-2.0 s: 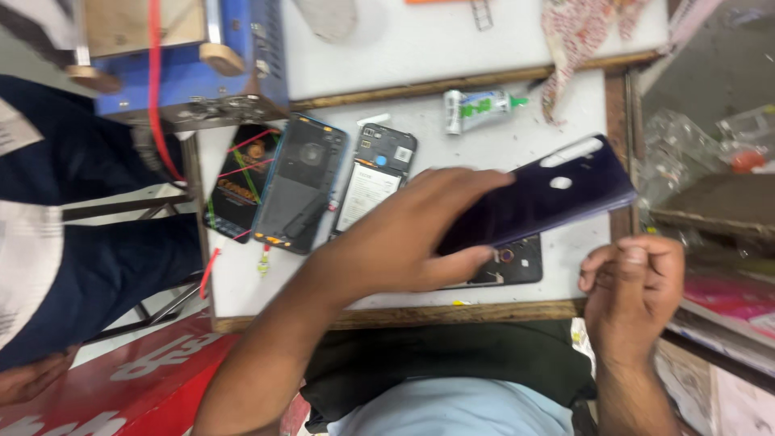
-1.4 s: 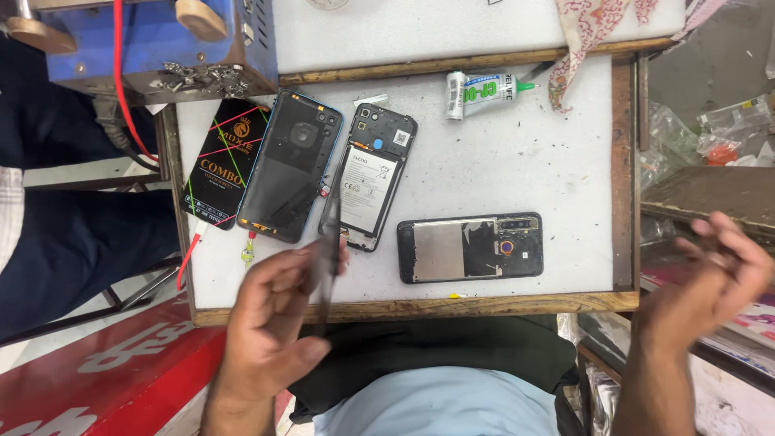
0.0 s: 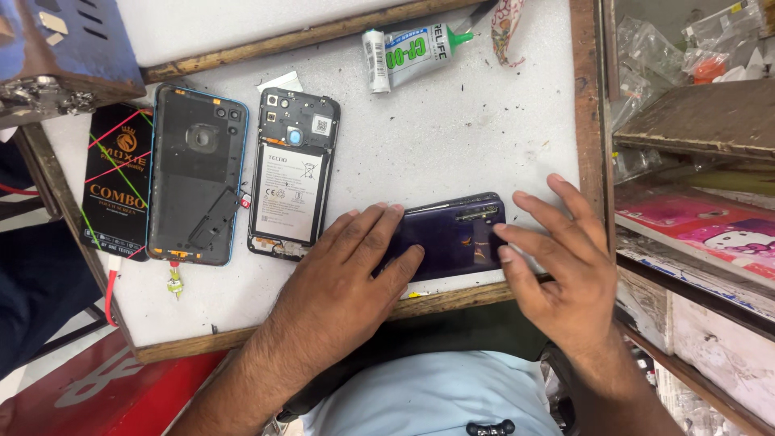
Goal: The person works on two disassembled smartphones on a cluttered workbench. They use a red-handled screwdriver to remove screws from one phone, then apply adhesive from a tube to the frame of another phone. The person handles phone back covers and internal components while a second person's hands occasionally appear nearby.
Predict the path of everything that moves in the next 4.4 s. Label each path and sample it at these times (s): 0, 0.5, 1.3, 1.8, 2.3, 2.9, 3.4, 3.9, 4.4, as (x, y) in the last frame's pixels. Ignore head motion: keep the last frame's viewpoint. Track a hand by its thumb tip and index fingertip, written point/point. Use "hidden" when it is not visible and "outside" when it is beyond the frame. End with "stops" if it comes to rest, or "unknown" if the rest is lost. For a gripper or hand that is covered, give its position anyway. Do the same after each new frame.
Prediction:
purple phone back cover: (438, 240) (435, 237) (434, 245) (459, 293) hidden hidden hidden hidden hidden
dark phone body and frame: (442, 203) (435, 237) (434, 246) (452, 290) (469, 248) (457, 316) (466, 293) (462, 276) (420, 259)
phone display panel: hidden hidden hidden (452, 275) (470, 246) (458, 314) (468, 298) (466, 303) (449, 323)
left hand: (401, 283)/(413, 245) (394, 276)/(408, 243) (418, 278)/(421, 207) (424, 310)/(431, 290) (494, 326)/(493, 297) (494, 255)/(484, 162) (410, 307)/(426, 270) (430, 294)/(414, 273) (392, 341)/(397, 303)
right hand: (506, 247)/(504, 230) (486, 247)/(488, 233) (480, 254)/(478, 212) (488, 294)/(491, 267) (502, 286)/(467, 216) (531, 249)/(429, 235) (541, 274)/(462, 227) (523, 292)/(451, 213) (493, 242)/(407, 216)

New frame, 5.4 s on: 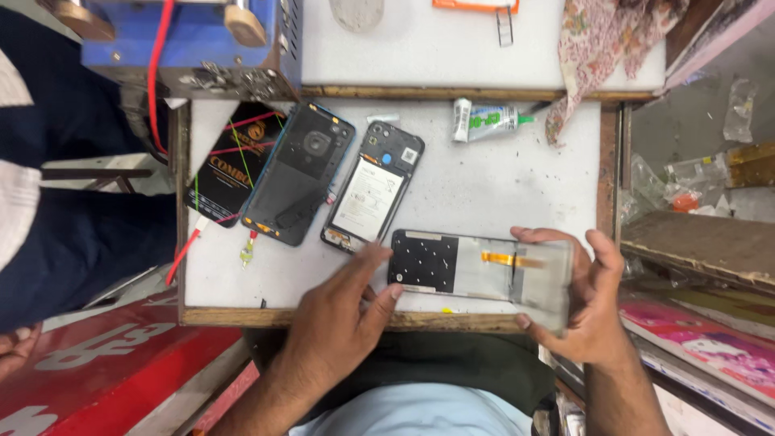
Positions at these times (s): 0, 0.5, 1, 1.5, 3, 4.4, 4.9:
dark phone body and frame: (466, 266) (466, 268) (463, 270) (463, 270) (465, 270) (462, 268) (402, 253)
phone display panel: (544, 282) (552, 299) (551, 298) (550, 292) (547, 297) (553, 301) (551, 310)
opened Tecno phone with white battery: (373, 188) (374, 187) (368, 182) (364, 174) stops
blue-edged phone back cover: (298, 172) (298, 172) (289, 180) (243, 170) (271, 164) stops
red-handled screwdriver: (253, 236) (253, 236) (253, 236) (253, 236) (280, 223) (265, 265) (265, 265)
left hand: (395, 287)/(382, 247) (400, 299)/(403, 244) (348, 252)/(349, 215) (352, 198)/(330, 153) (282, 255)/(265, 230) (437, 258)/(430, 244) (499, 263)/(490, 269)
right hand: (516, 318)/(587, 233) (520, 316)/(593, 249) (519, 316)/(587, 250) (516, 313)/(580, 242) (517, 313)/(587, 250) (516, 317)/(589, 252) (510, 318)/(588, 258)

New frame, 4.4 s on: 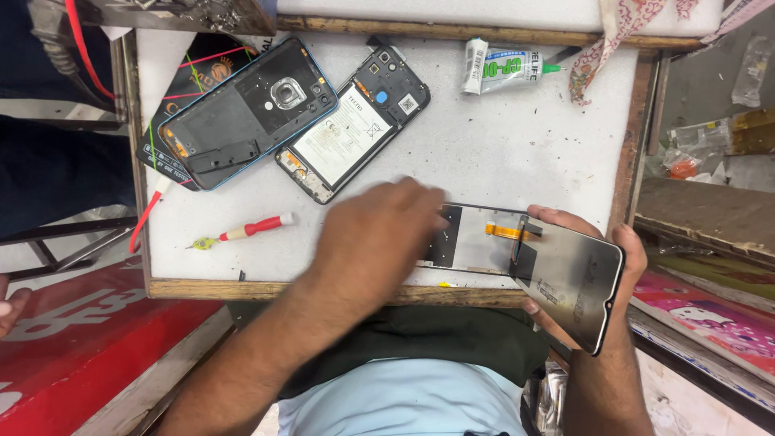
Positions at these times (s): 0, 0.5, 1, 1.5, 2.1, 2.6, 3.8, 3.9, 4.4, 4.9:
dark phone body and frame: (466, 239) (399, 220) (400, 210) (466, 238) (465, 234) (462, 235) (464, 208) (464, 209) (459, 209) (455, 210)
phone display panel: (568, 279) (564, 287) (589, 289) (586, 278) (582, 282) (579, 286) (584, 284) stops
white and green adhesive tube: (505, 67) (505, 67) (505, 67) (505, 67) (343, 136) (344, 281) (480, 235) (481, 236) (476, 235) (471, 234)
left hand: (439, 227)/(432, 211) (508, 234)/(497, 240) (505, 234)/(497, 235) (485, 144)/(476, 105) (348, 152)/(350, 128) (305, 302)/(302, 275) (455, 250)/(483, 212) (455, 247)/(482, 211) (450, 246)/(476, 212) (446, 244)/(470, 212)
right hand: (524, 294)/(616, 225) (515, 294)/(613, 232) (524, 294)/(576, 227) (530, 291)/(579, 214) (524, 285)/(563, 214) (516, 280)/(552, 214) (522, 290)/(600, 220) (521, 289)/(600, 220) (522, 292)/(603, 222) (515, 288)/(552, 220)

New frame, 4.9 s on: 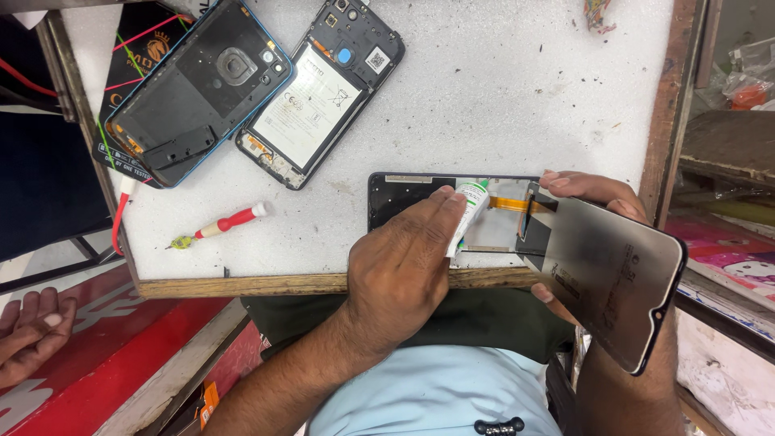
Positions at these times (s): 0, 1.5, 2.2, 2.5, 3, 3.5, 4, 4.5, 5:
dark phone body and frame: (442, 189) (461, 212) (462, 213) (462, 212) (463, 212) (468, 211) stops
phone display panel: (603, 276) (598, 267) (607, 268) (611, 269) stops
white and green adhesive tube: (467, 213) (430, 207) (417, 207) (412, 207) (402, 207) (385, 205) (365, 204) (367, 204) (356, 209)
left hand: (437, 228)/(457, 192) (395, 234)/(417, 191) (387, 235)/(404, 191) (384, 233)/(398, 191) (372, 236)/(386, 192) (357, 237)/(368, 191) (340, 236)/(347, 190) (341, 236)/(344, 190) (319, 243)/(335, 191)
right hand: (517, 276)/(559, 194) (525, 271)/(559, 192) (527, 268)/(579, 188) (532, 273)/(590, 189) (532, 275)/(578, 192) (544, 267)/(631, 197) (542, 265)/(620, 188) (537, 265)/(574, 184) (531, 265)/(581, 190)

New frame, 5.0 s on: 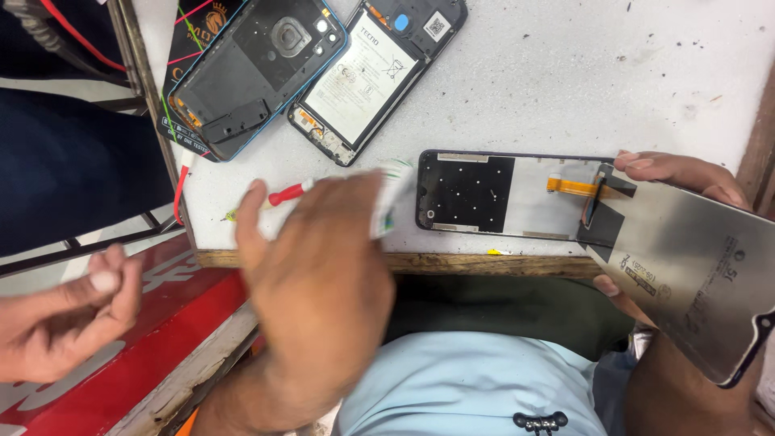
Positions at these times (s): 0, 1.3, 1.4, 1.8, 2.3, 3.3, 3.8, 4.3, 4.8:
phone display panel: (684, 269) (669, 272) (671, 275) (677, 278) (668, 268) (669, 271) (663, 267) stops
white and green adhesive tube: (391, 194) (527, 236) (529, 239) (523, 243) (503, 239) (461, 242) (444, 245) (424, 244) (406, 243)
left hand: (353, 229)/(370, 174) (518, 243)/(526, 217) (511, 246)/(527, 216) (491, 257)/(513, 222) (469, 252)/(494, 216) (420, 260)/(453, 223) (403, 259)/(432, 227) (382, 262)/(411, 229) (362, 260)/(392, 227)
right hand: (580, 259)/(645, 178) (571, 257)/(625, 176) (573, 260)/(627, 179) (578, 263)/(638, 181) (579, 267)/(688, 168) (572, 258)/(625, 179) (565, 257)/(617, 177) stops

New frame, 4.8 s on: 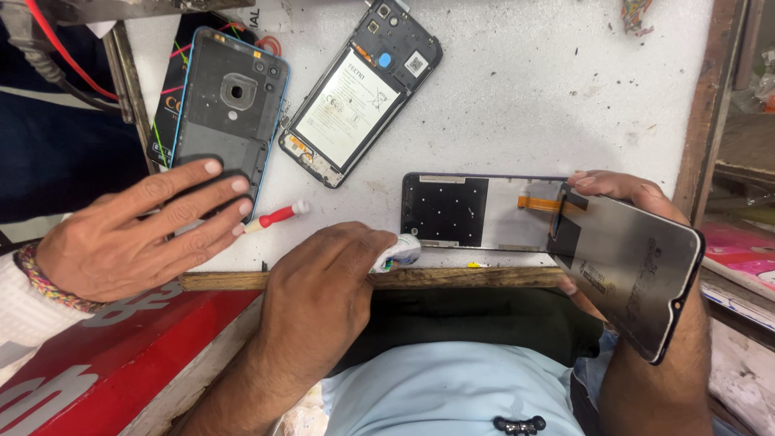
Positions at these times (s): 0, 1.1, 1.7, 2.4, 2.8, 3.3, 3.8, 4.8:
dark phone body and frame: (488, 212) (492, 211) (493, 210) (494, 208) (491, 208) (494, 211) (487, 210) (486, 232)
phone display panel: (626, 269) (632, 266) (634, 265) (636, 264) (632, 263) (632, 267) (618, 263) (498, 170)
white and green adhesive tube: (397, 252) (400, 244) (389, 232) (390, 251) (386, 251) (372, 248) (371, 245) (396, 285)
left hand: (356, 269)/(385, 236) (384, 254)/(387, 225) (365, 246)/(375, 216) (357, 263)/(380, 234) (354, 258)/(373, 232) (337, 265)/(359, 227) (363, 250)/(356, 223) (361, 85)/(331, 71)
right hand: (544, 261)/(586, 187) (548, 264)/(593, 187) (553, 261)/(591, 185) (555, 259)/(596, 183) (551, 260)/(591, 182) (555, 265)/(593, 185) (549, 271)/(581, 182) (520, 166)/(499, 152)

